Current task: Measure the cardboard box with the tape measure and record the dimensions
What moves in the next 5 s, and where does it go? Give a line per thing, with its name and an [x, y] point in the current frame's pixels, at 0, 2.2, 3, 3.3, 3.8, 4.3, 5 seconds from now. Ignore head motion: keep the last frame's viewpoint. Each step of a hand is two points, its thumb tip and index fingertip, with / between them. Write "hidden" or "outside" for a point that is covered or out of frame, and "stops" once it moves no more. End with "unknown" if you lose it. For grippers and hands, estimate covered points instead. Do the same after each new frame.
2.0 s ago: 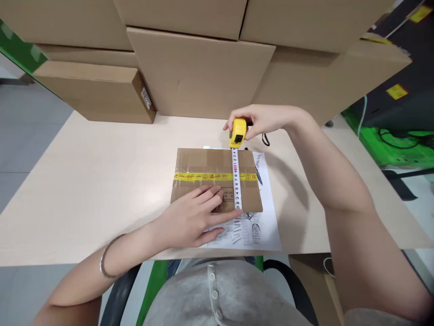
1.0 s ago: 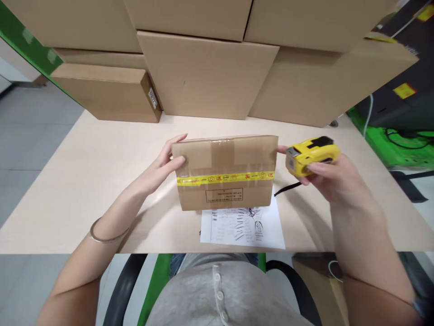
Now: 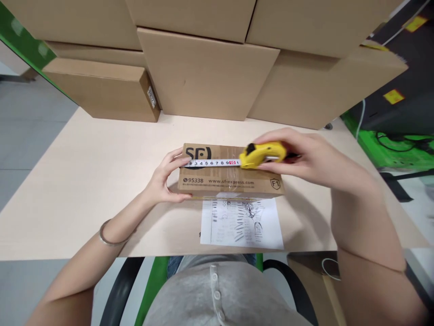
small cardboard box with yellow tape: [231, 171] [216, 184] stops
yellow tape measure: [263, 155] [214, 187] stops
black pen: [263, 168] [263, 168] [298, 171] [297, 171] [297, 171] [294, 166] [277, 166]
left hand: [190, 199]/[187, 160] [184, 156]/[190, 154] [184, 155]/[194, 154] [184, 155]/[193, 154] [184, 155]/[192, 153] [184, 155]/[194, 155] [181, 162]/[189, 156]
right hand: [262, 168]/[252, 147] [255, 152]/[266, 160] [261, 181]/[273, 180] [262, 181]/[273, 181] [261, 181]/[272, 180] [259, 175]/[273, 179] [221, 188]/[221, 159]

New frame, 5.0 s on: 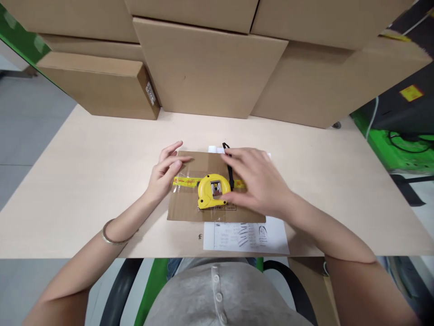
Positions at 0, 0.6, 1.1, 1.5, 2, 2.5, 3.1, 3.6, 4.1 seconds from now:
yellow tape measure: [214, 191] [181, 172] [284, 171] [286, 177] [180, 188] [254, 215] [245, 136] [251, 194] [274, 168]
black pen: [282, 169] [261, 170] stops
left hand: [179, 163]/[188, 157] [159, 156]/[188, 156] [179, 175]/[190, 162] [178, 173]/[189, 161] [159, 161]/[186, 153] [227, 237]/[226, 211] [225, 239]/[246, 220] [225, 240]/[247, 229] [180, 155]/[193, 163]
right hand: [221, 193]/[222, 161] [173, 185]/[168, 162] [269, 185]/[272, 171] [272, 188]/[273, 176] [190, 180]/[172, 183] [256, 217]/[244, 219] [249, 144]/[236, 139] [252, 196]/[240, 194] [266, 177]/[260, 166]

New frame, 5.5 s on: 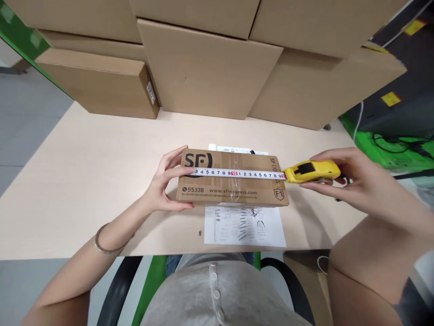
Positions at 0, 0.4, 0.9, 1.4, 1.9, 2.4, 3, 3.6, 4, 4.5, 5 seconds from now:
small cardboard box with yellow tape: [233, 177] [233, 177] [234, 179] [217, 190] [217, 187] stops
yellow tape measure: [313, 171] [310, 172] [225, 166] [226, 183] [222, 182] [222, 182] [222, 182] [222, 182] [222, 182] [222, 182] [216, 181]
black pen: hidden hidden hidden hidden [268, 169] [287, 160] [299, 167] [299, 166] [295, 164] [247, 155] [247, 155]
left hand: [192, 207]/[193, 170] [193, 206]/[194, 170] [192, 209]/[174, 149] [185, 151]/[192, 153] [187, 155]/[192, 160] [184, 154]/[188, 160] [183, 153]/[194, 161] [183, 153]/[193, 161] [183, 152]/[193, 162] [169, 154]/[181, 153] [159, 157]/[188, 163]
right hand: [308, 183]/[312, 163] [303, 184]/[308, 164] [223, 179]/[211, 158] [217, 197]/[208, 164] [250, 154]/[256, 158] [269, 164]/[275, 171] [260, 179]/[274, 178] [259, 179]/[273, 178] [260, 178]/[273, 178] [256, 162]/[265, 173] [209, 194]/[211, 167]

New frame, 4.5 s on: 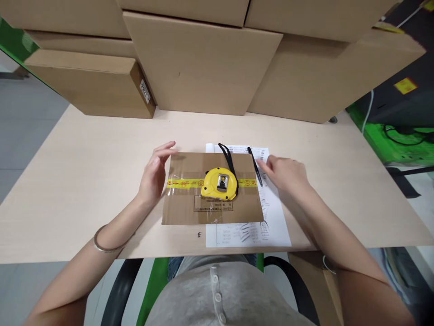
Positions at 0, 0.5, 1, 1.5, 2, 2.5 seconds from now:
yellow tape measure: [220, 184] [212, 183] [196, 174] [278, 174] [212, 171] [252, 208]
left hand: [161, 156]/[175, 154] [151, 160]/[183, 164] [169, 173]/[182, 164] [173, 175]/[183, 166] [161, 169]/[182, 162] [198, 213]/[208, 178]
right hand: [255, 160]/[265, 171] [204, 197]/[206, 168] [193, 186]/[183, 167] [272, 187]/[270, 169] [206, 181]/[200, 165] [254, 213]/[239, 210]

